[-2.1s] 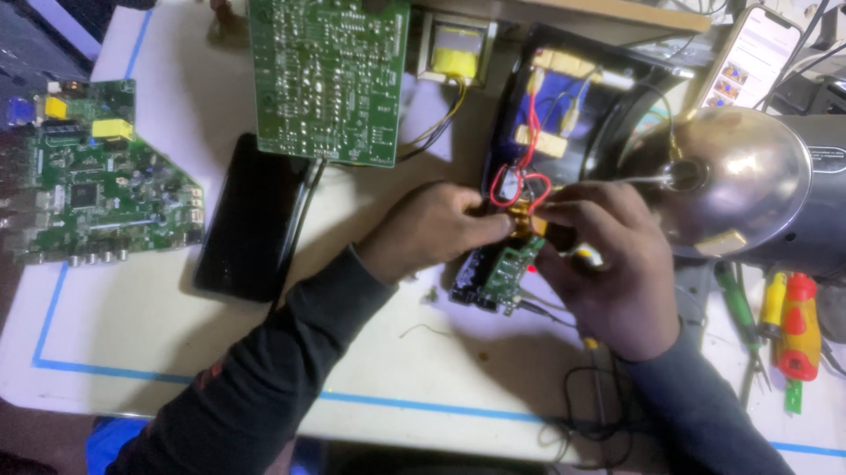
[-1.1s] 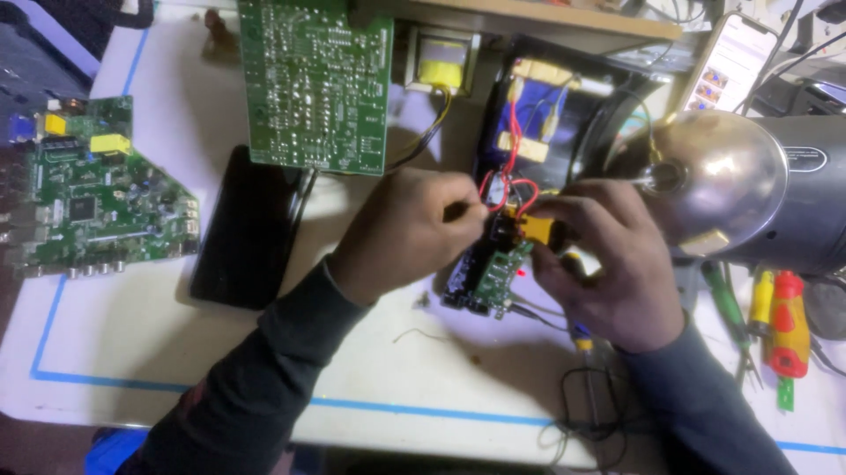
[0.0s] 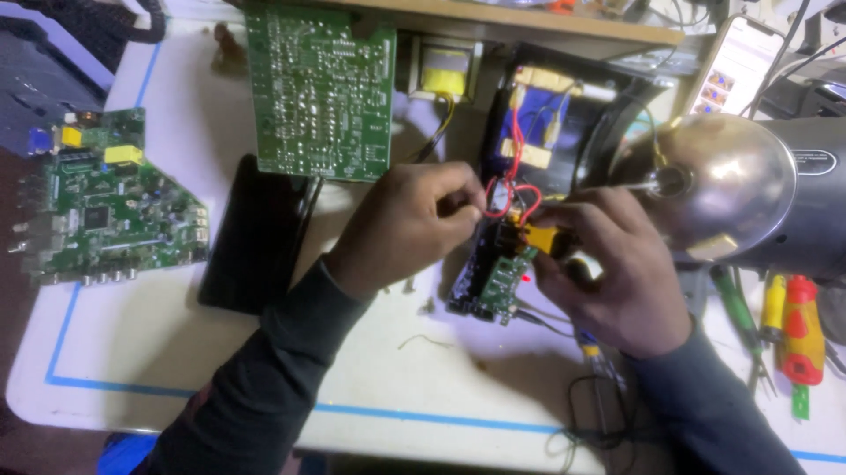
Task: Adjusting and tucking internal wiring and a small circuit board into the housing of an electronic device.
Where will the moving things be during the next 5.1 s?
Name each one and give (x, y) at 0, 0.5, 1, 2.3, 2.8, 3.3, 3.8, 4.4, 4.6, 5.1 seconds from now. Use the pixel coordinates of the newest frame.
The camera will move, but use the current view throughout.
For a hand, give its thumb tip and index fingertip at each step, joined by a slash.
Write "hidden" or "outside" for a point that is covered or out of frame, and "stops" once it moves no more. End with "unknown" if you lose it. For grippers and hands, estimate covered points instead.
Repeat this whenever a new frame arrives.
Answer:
left hand: (469, 208)/(472, 220) (498, 234)/(512, 229) (507, 242)/(505, 230) (517, 238)/(513, 238) (519, 243)/(512, 237) (501, 236)/(510, 232) (499, 232)/(500, 242) (487, 228)/(496, 238) (488, 225)/(497, 238) (489, 239)/(473, 255)
right hand: (539, 252)/(536, 223) (536, 250)/(542, 215) (540, 247)/(552, 216) (537, 252)/(551, 219) (537, 255)/(547, 219) (537, 250)/(542, 205) (532, 249)/(537, 215) stops

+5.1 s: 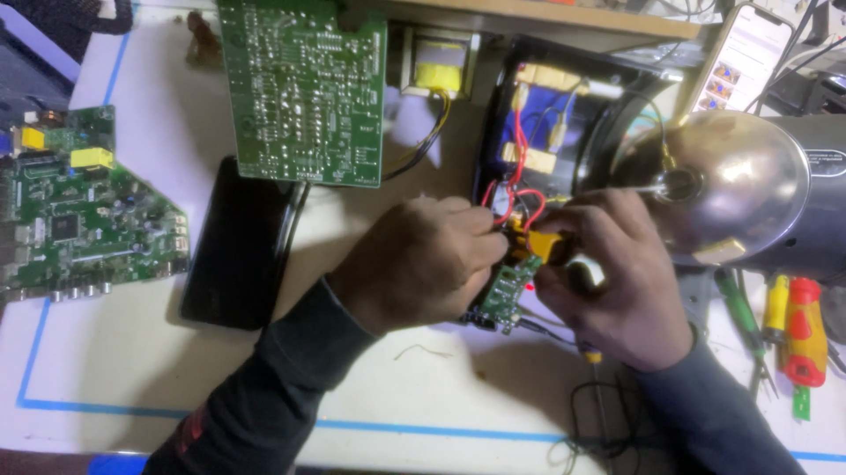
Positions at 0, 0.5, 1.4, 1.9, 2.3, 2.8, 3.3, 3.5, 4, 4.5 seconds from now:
yellow-orange plastic piece: (539, 243) (541, 244) (534, 239) (534, 240) (532, 239) (529, 240) (524, 238) stops
left hand: (490, 250)/(473, 267) (481, 237)/(483, 258) (496, 243)/(491, 237) (504, 242)/(504, 229) (506, 243)/(506, 230) (511, 243)/(478, 207) (507, 241)/(475, 207) (507, 245)/(473, 210) (505, 243)/(470, 206) (498, 239)/(485, 225)
right hand: (546, 262)/(540, 230) (541, 262)/(542, 226) (534, 260)/(538, 224) (532, 261)/(533, 227) (534, 256)/(532, 229) (533, 253)/(526, 231) (536, 260)/(545, 246) (535, 258)/(545, 249) (533, 254)/(541, 241) (529, 258)/(533, 245)

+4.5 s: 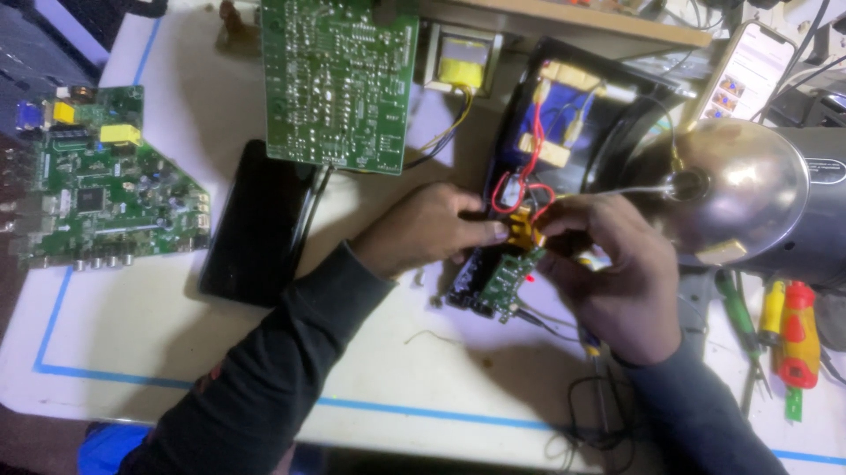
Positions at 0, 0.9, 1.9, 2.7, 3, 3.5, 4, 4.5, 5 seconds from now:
yellow-orange plastic piece: (527, 234) (546, 237) (554, 241) (547, 233) (543, 230) (539, 227) (533, 224) (527, 225) (534, 231)
left hand: (507, 232)/(494, 221) (495, 226)/(485, 209) (484, 226)/(501, 240) (482, 227)/(502, 240) (489, 225)/(507, 237) (488, 226)/(502, 234) (491, 224)/(500, 236) (485, 230)/(489, 247) (488, 224)/(479, 225)
right hand: (538, 250)/(543, 236) (543, 255)/(549, 237) (556, 267)/(564, 250) (543, 263)/(550, 240) (541, 259)/(549, 239) (549, 253)/(545, 237) (544, 244)/(545, 242) (543, 246)/(541, 244) (543, 246)/(545, 225)

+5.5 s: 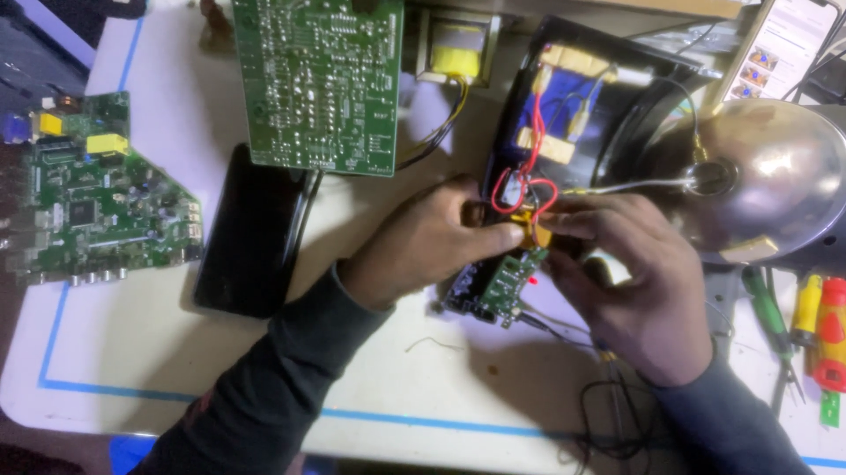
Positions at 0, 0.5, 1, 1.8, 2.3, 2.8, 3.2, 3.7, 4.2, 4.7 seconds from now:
left hand: (521, 232)/(519, 218) (526, 238)/(521, 232) (532, 240)/(508, 244) (528, 241)/(514, 232) (527, 239)/(510, 239) (537, 245)/(509, 243) (540, 248)/(517, 240) (537, 246)/(515, 240) (531, 244)/(515, 239) (520, 241)/(475, 256)

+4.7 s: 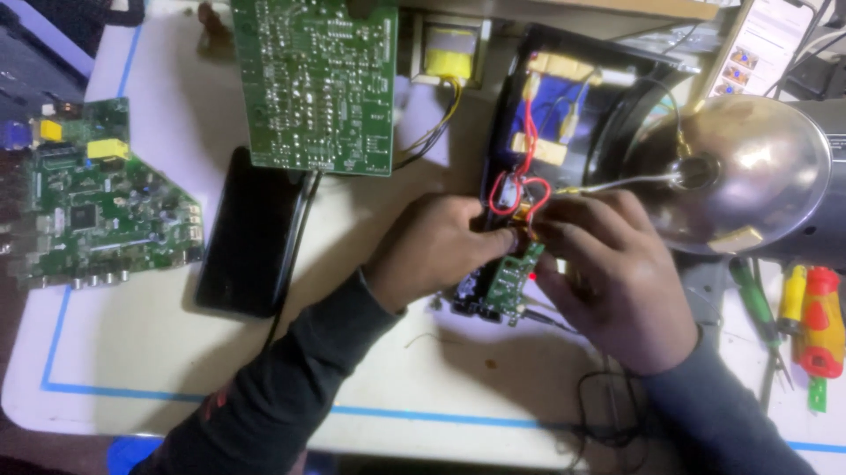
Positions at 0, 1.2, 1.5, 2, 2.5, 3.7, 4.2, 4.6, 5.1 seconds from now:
left hand: (516, 237)/(472, 252) (530, 241)/(489, 260) (529, 241)/(476, 255) (530, 244)/(499, 252) (537, 241)/(477, 257) (535, 238)/(489, 257) (530, 238)/(481, 255) (530, 234)/(494, 254) (523, 234)/(480, 256)
right hand: (535, 252)/(533, 228) (552, 241)/(545, 219) (548, 238)/(556, 215) (553, 236)/(551, 214) (563, 231)/(550, 218) (553, 243)/(548, 225) (547, 236)/(546, 221) (553, 244)/(549, 226) (542, 232)/(547, 225)

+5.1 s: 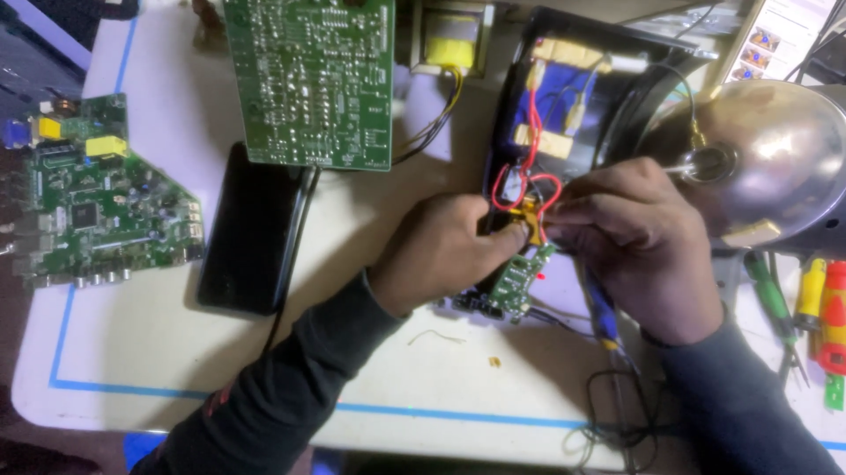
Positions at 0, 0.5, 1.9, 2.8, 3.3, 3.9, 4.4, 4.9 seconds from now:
left hand: (527, 229)/(482, 252) (533, 228)/(476, 251) (532, 229)/(476, 251) (546, 230)/(543, 224) (542, 232)/(543, 216) (539, 230)/(540, 210) (531, 238)/(540, 213) (537, 231)/(542, 218)
right hand: (546, 227)/(551, 220) (557, 237)/(556, 222) (554, 242)/(559, 190) (553, 238)/(559, 220) (577, 229)/(564, 215) (556, 225)/(556, 215) stops

